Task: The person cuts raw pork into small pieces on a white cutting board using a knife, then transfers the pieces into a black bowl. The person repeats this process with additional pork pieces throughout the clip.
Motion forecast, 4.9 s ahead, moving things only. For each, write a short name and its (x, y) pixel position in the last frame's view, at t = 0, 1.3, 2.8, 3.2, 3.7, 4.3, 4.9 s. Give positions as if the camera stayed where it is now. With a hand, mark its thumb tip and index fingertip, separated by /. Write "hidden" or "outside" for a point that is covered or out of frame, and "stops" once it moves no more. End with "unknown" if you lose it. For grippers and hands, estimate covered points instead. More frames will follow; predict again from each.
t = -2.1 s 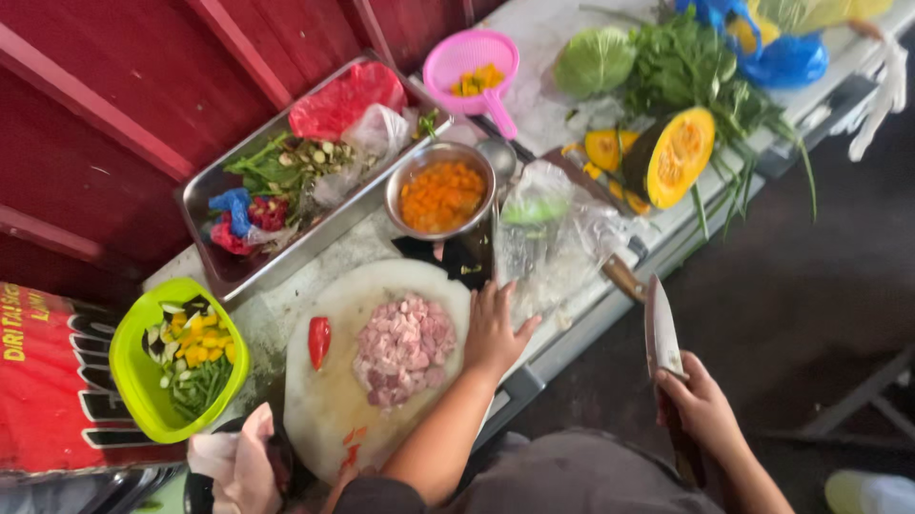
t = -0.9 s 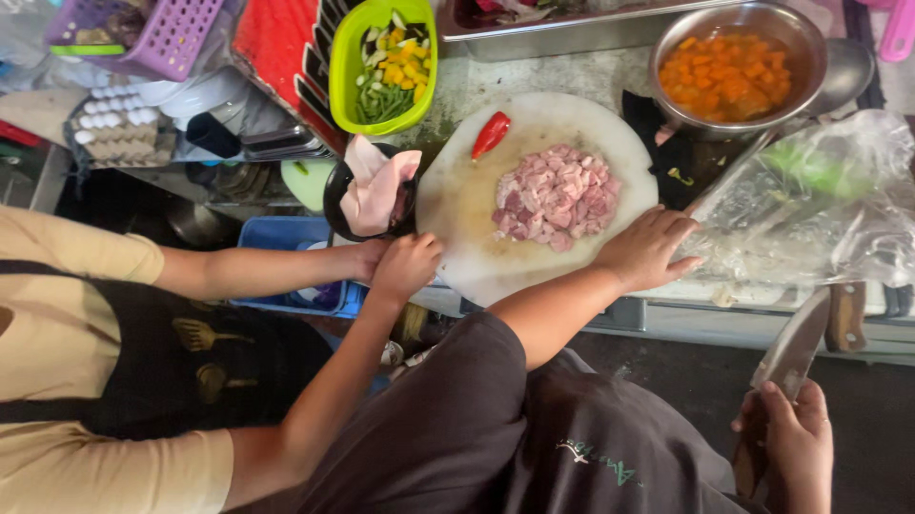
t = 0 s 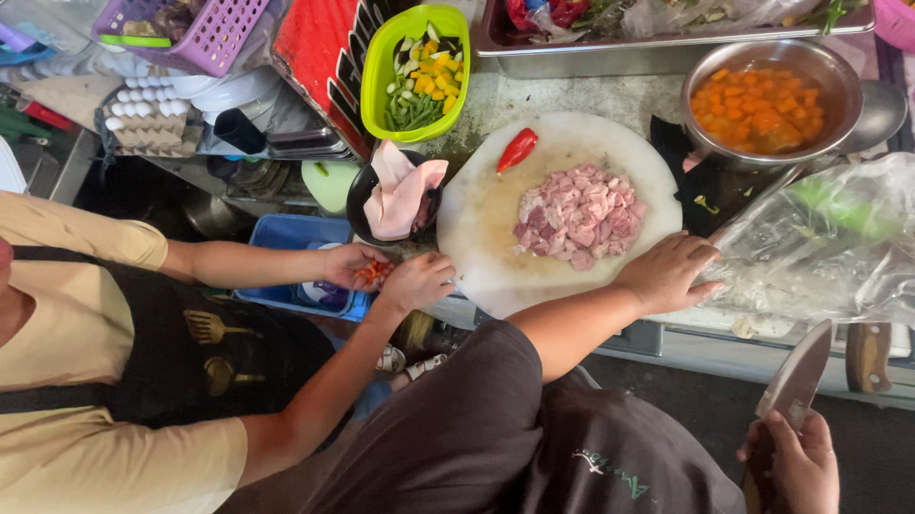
kitchen knife with wooden handle: (779, 417) (783, 414) (808, 408) (803, 407) (794, 415) (804, 426) (769, 383)
pile of diced pork: (579, 214) (604, 218) (601, 211) (605, 203) (612, 208) (606, 208) (607, 221)
left hand: (718, 287)/(714, 255) (600, 229)/(607, 174) (595, 209)/(599, 201) (599, 248)/(576, 171) (614, 246)/(592, 175) (595, 225)/(594, 185) (593, 218)/(601, 175)
right hand: (773, 414)/(777, 409) (776, 411)/(777, 410) (798, 409)/(798, 403) (791, 407)/(791, 403) (781, 412)/(779, 413) (791, 423)/(790, 420) (753, 397)/(772, 384)

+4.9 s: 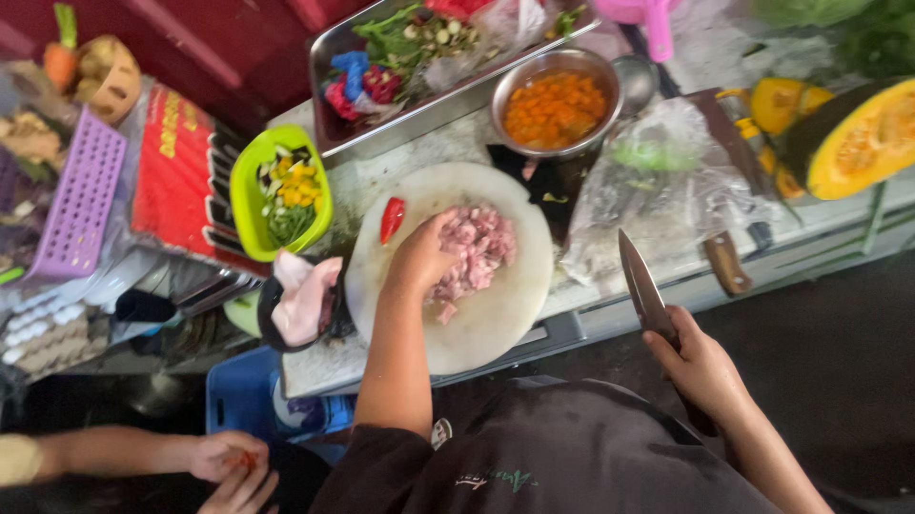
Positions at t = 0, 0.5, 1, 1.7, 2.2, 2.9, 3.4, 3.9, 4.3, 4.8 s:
kitchen knife with wooden handle: (658, 323) (534, 326) (517, 267) (466, 290) (462, 280) (454, 281) (447, 268) (446, 275) (447, 275) (461, 268)
pile of diced pork: (472, 248) (455, 248) (457, 240) (443, 231) stops
red pepper half: (392, 218) (392, 218) (392, 218) (396, 202) (401, 186) (378, 191) stops
large slab of raw pork: (303, 297) (303, 297) (303, 297) (303, 297) (303, 297) (303, 278) (267, 292) (235, 294) (301, 254) (391, 260)
left hand: (463, 249)/(453, 210) (452, 317)/(416, 249) (438, 262)/(426, 221) (399, 209)/(385, 198) (399, 204)/(394, 193) (307, 299)/(288, 278) (232, 297)/(236, 285) (179, 302)/(187, 286) (230, 266)/(247, 254) (389, 301)/(360, 258)
right hand: (650, 341)/(662, 322) (554, 342)/(547, 319) (524, 275)/(518, 264) (478, 300)/(476, 284) (468, 293)/(468, 275) (456, 285)/(464, 254) (449, 282)/(459, 257) (446, 284)/(458, 260) (448, 285)/(460, 260) (461, 281)/(471, 254)

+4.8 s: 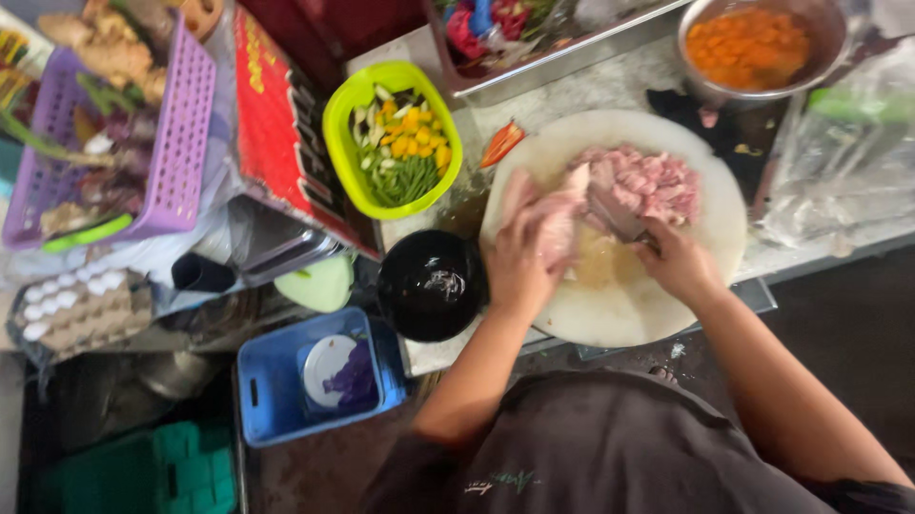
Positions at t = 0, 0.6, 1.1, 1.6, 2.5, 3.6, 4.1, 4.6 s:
kitchen knife with wooden handle: (636, 233) (722, 228) (724, 219) stops
pile of diced pork: (642, 183) (651, 195) (633, 194) (595, 171) (426, 278) (421, 265) stops
large slab of raw pork: (548, 221) (516, 218) stops
left hand: (568, 268)/(542, 216) (619, 241)/(604, 150) (610, 191)/(590, 185) (618, 208)/(588, 145) (424, 294)/(394, 258) (504, 248)/(494, 231) (423, 278)/(420, 273) (383, 286)/(355, 269)
right hand: (634, 247)/(642, 218) (725, 241)/(724, 221) (653, 223)/(649, 154) (621, 205)/(596, 147) (532, 206)/(519, 194) (596, 231)/(605, 186) (607, 197)/(610, 186) (401, 297)/(375, 278)

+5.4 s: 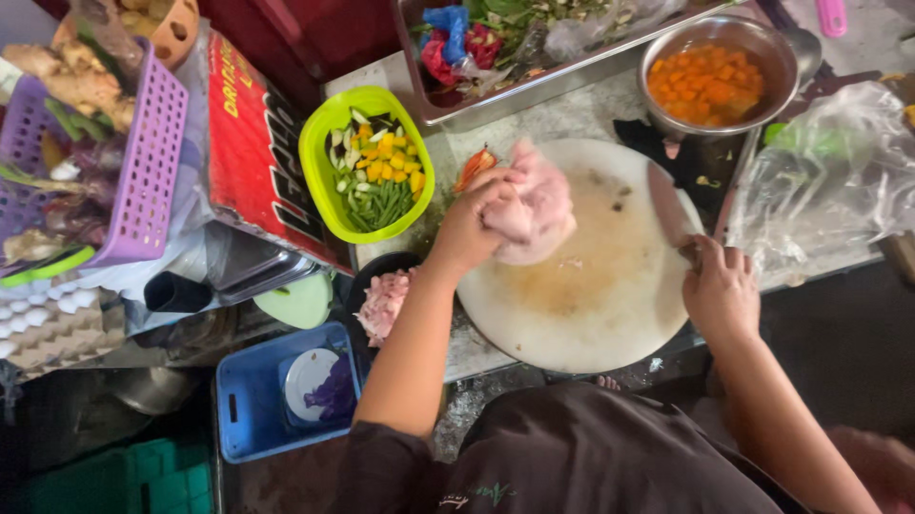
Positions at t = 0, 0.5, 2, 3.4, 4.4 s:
kitchen knife with wooden handle: (686, 240) (679, 240) (579, 281) (532, 262) (557, 271)
large slab of raw pork: (528, 207) (596, 237) (541, 287) (553, 281) (550, 280)
left hand: (515, 233)/(511, 208) (582, 273)/(586, 219) (532, 318)/(533, 305) (540, 302)/(546, 289) (537, 306)/(549, 295)
right hand: (692, 274)/(701, 233) (688, 272)/(698, 228) (594, 302)/(593, 277) (571, 277)/(554, 255) (575, 289)/(567, 268)

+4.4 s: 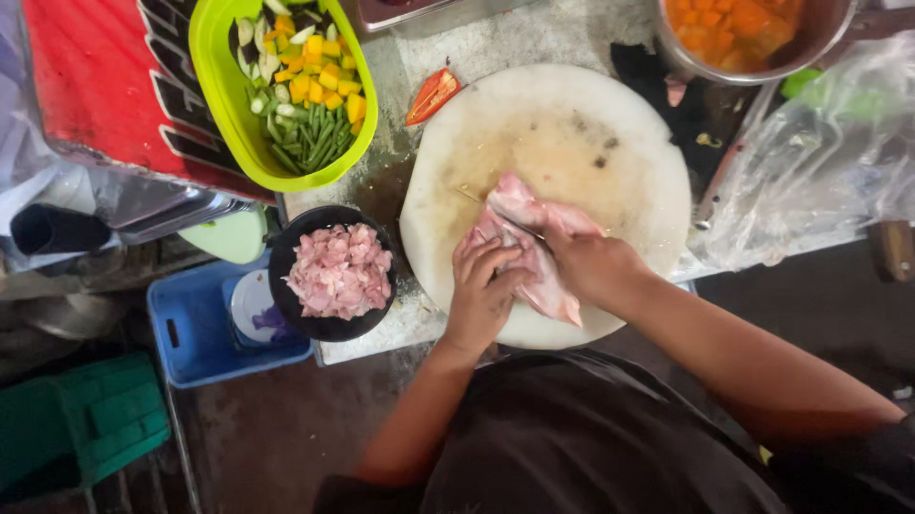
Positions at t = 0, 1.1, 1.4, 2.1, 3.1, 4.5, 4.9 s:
kitchen knife with wooden handle: (540, 236) (601, 272) (588, 256) (602, 272) (732, 307) (629, 266) (622, 272)
large slab of raw pork: (532, 253) (519, 267) (524, 264) (507, 259) (494, 145) stops
strip of raw pork: hidden (576, 218) (576, 218) (576, 218) (605, 241) (513, 269) (511, 265)
left hand: (516, 288)/(530, 279) (508, 289)/(523, 290) (510, 285)/(522, 284) (490, 272)/(496, 267) (579, 237)/(580, 222) (524, 281)/(528, 263) (548, 246)/(540, 236)
right hand: (560, 260)/(552, 233) (610, 291)/(613, 271) (596, 283)/(604, 264) (612, 296)/(618, 276) (729, 331)/(741, 314) (636, 285)/(645, 267) (630, 297)/(640, 282)

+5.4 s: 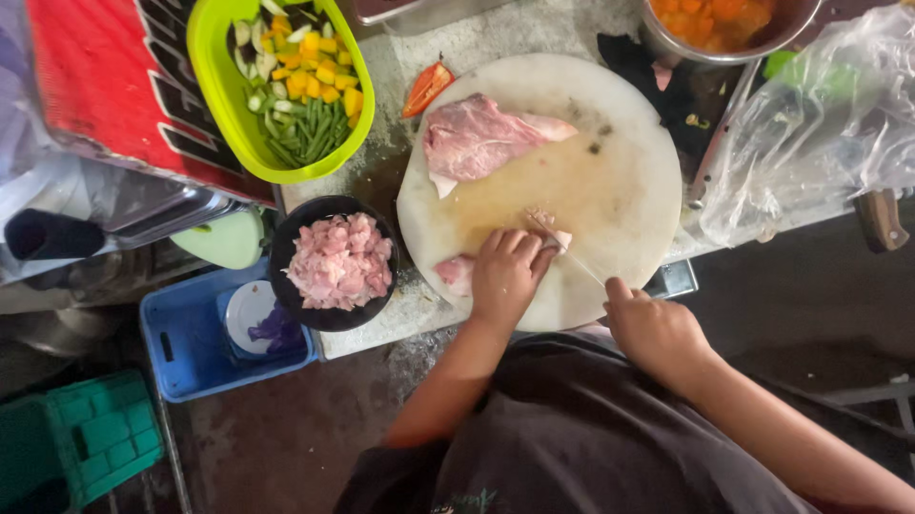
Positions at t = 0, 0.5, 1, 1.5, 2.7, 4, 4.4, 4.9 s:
kitchen knife with wooden handle: (600, 283) (614, 293) (603, 299) (605, 290) (605, 278) (586, 274) (562, 262) (594, 271)
left hand: (552, 253)/(538, 252) (549, 259)/(543, 244) (550, 261)/(542, 251) (549, 258)/(542, 250) (542, 267)/(541, 241) (540, 256)/(526, 249) (537, 257)/(524, 243) (526, 260)/(525, 241)
right hand: (608, 312)/(622, 302) (616, 316)/(628, 301) (615, 329)/(628, 318) (609, 314)/(619, 298) (604, 302)/(619, 291) (590, 295)/(608, 286) (567, 289)/(577, 272) (594, 292)/(609, 284)

